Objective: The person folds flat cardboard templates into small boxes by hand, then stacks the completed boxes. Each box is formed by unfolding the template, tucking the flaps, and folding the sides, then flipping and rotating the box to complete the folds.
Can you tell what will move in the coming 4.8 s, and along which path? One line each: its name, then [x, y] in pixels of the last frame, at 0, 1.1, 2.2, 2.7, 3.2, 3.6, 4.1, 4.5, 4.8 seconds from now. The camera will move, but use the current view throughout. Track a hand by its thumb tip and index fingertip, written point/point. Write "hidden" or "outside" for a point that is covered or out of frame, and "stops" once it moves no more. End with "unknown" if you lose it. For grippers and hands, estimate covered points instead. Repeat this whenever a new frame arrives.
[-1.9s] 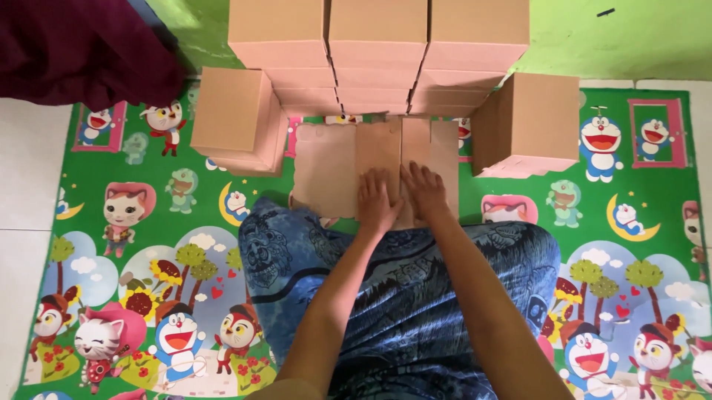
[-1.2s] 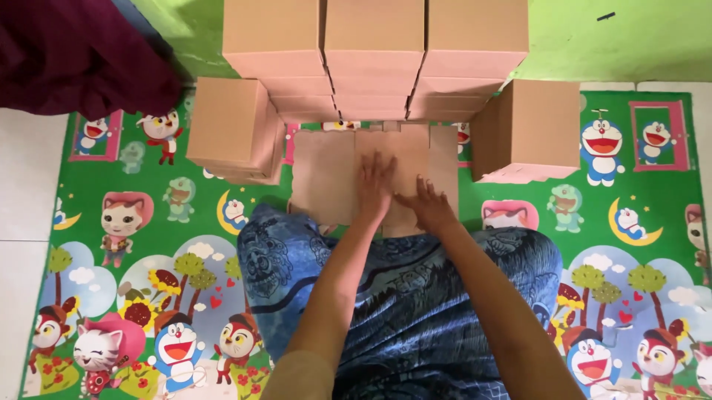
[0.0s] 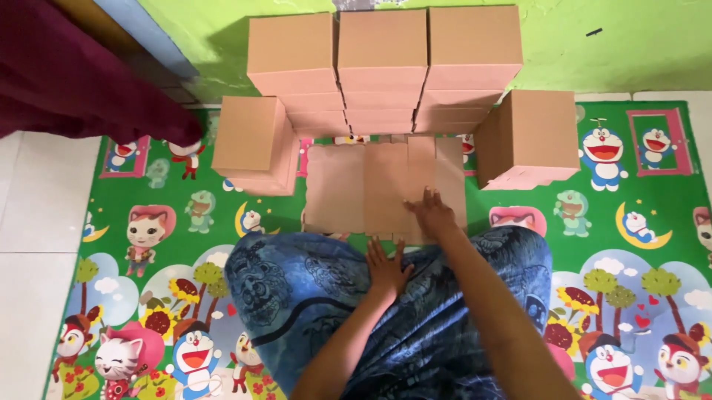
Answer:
brown cardboard box template: [385, 189] [389, 190] [391, 186] [393, 186] [399, 183] stops
left hand: [414, 266]/[401, 239] [418, 255]/[404, 220] [403, 211]/[400, 176] [408, 208]/[393, 173] [399, 232]/[402, 185] [392, 233]/[406, 191] [389, 232]/[404, 189] stops
right hand: [422, 217]/[405, 202] [461, 215]/[459, 216] [433, 222]/[442, 205] [441, 247]/[451, 211] [428, 247]/[424, 203] [427, 241]/[420, 201] stops

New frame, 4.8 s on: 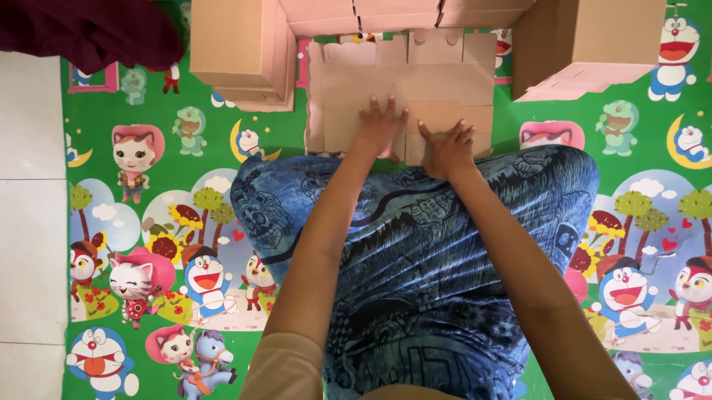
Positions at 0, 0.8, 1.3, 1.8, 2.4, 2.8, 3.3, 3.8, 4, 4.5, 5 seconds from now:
left hand: [386, 157]/[407, 111] [407, 146]/[409, 124] [404, 148]/[410, 134] [414, 135]/[409, 126] [409, 132]/[389, 99] [413, 131]/[393, 109] [413, 128]/[395, 113] [418, 126]/[397, 112] [416, 128]/[395, 113] [394, 108]/[394, 102] [385, 113]/[393, 86]
right hand: [426, 165]/[421, 121] [424, 166]/[421, 122] [423, 166]/[419, 120] [423, 166]/[418, 122] [423, 168]/[417, 123] [425, 166]/[418, 124] [425, 164]/[418, 121] [425, 165]/[418, 121] [424, 167]/[417, 122] [428, 165]/[419, 120] [386, 172]/[385, 127]

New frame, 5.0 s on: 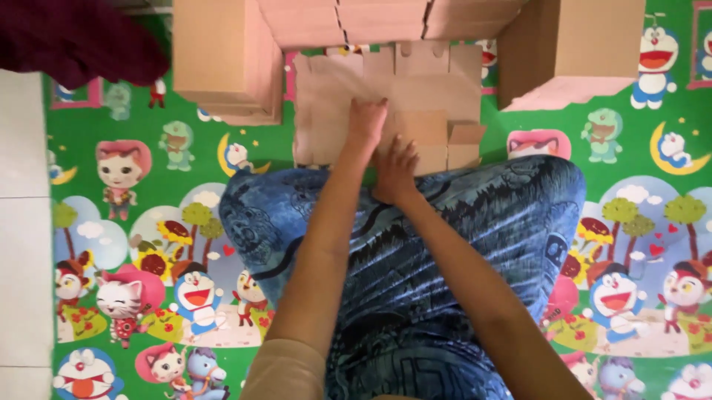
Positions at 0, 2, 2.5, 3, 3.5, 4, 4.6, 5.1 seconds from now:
brown cardboard box template: [388, 108] [380, 114] [389, 113] [389, 114] [397, 118] [397, 122] [397, 114] [396, 112]
left hand: [375, 128]/[382, 102] [374, 122]/[376, 126] [374, 133]/[385, 124] [377, 124]/[384, 123] [387, 126]/[387, 135] [398, 130]/[400, 138] [401, 128]/[405, 134] [404, 129]/[409, 132]
right hand: [378, 187]/[376, 143] [383, 191]/[373, 148] [370, 188]/[364, 151] [370, 186]/[362, 150] [350, 181]/[357, 161] [335, 170]/[329, 153] [321, 164]/[298, 148] [328, 168]/[298, 158]

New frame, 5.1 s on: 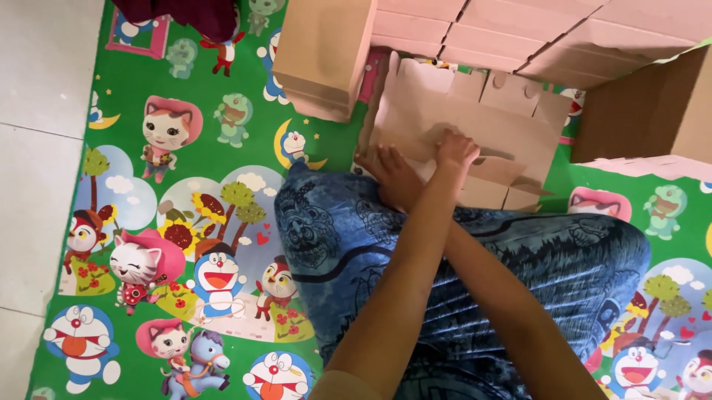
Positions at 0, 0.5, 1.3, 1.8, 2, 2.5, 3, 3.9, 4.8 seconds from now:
brown cardboard box template: [467, 133] [474, 131] [459, 135] [460, 133] [459, 142] [463, 153] [459, 157] [463, 148] [460, 144]
left hand: [464, 150]/[468, 153] [451, 160]/[464, 153] [474, 152]/[469, 152] [463, 162]/[461, 163] [468, 163]/[455, 164] [462, 183]/[453, 181] [486, 151]/[510, 104] [508, 131]/[503, 108] [472, 174]/[493, 153]
right hand: [385, 176]/[359, 159] [383, 164]/[381, 156] [379, 171]/[368, 150] [356, 164]/[353, 150] [376, 188]/[370, 168] [534, 188]/[538, 172] [525, 184]/[554, 124] [528, 178]/[542, 159] [514, 168]/[533, 139]

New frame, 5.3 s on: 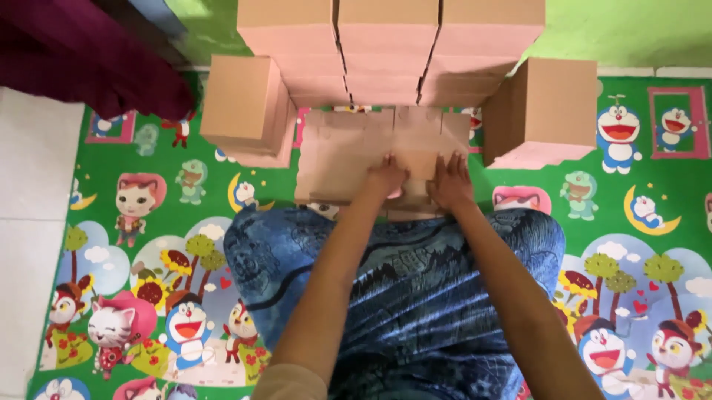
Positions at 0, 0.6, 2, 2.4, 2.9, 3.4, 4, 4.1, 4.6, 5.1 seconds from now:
brown cardboard box template: [383, 170] [383, 176] [390, 183] [394, 182] [394, 181] [403, 178] [403, 180] [403, 178] [408, 185] [413, 180]
left hand: [409, 182]/[407, 163] [392, 204]/[402, 175] [364, 193]/[368, 159] [370, 193]/[371, 158] [371, 192]/[375, 167] [349, 164]/[350, 143] [348, 166]/[341, 160] [355, 202]/[342, 161] [350, 211]/[347, 181] [363, 210]/[359, 187]
right hand: [429, 184]/[443, 154] [409, 183]/[431, 154] [414, 188]/[406, 153] [394, 189]/[401, 151] [391, 186]/[401, 150] [384, 191]/[369, 149] [375, 192]/[360, 151] [374, 190]/[359, 150] [362, 175]/[337, 164] [342, 173]/[325, 160]

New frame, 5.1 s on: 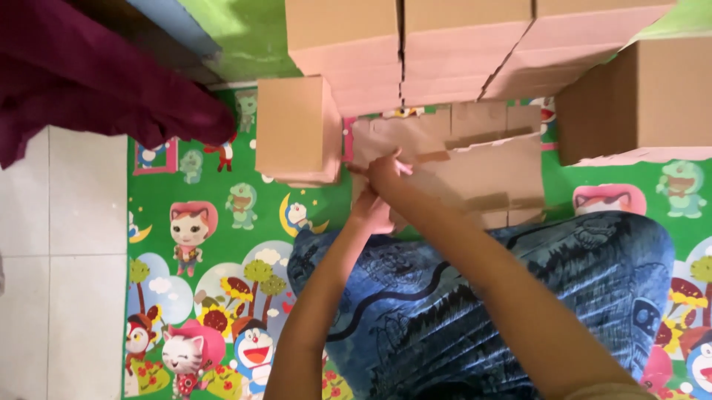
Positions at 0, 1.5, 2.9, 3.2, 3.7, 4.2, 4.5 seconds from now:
brown cardboard box template: [447, 178] [470, 190] [449, 221] [516, 182] [454, 171] [434, 178] [423, 183]
left hand: [397, 217]/[391, 191] [464, 221]/[446, 205] [506, 312]/[485, 289] [541, 305]/[531, 296] [406, 282]/[414, 245] [434, 257]/[423, 269] [446, 274]/[440, 281]
right hand: [370, 176]/[350, 164] [523, 253]/[530, 251] [476, 304]/[487, 302] [603, 310]/[588, 302] [596, 274]/[590, 268] [476, 254]/[480, 243] [445, 245]/[457, 247]

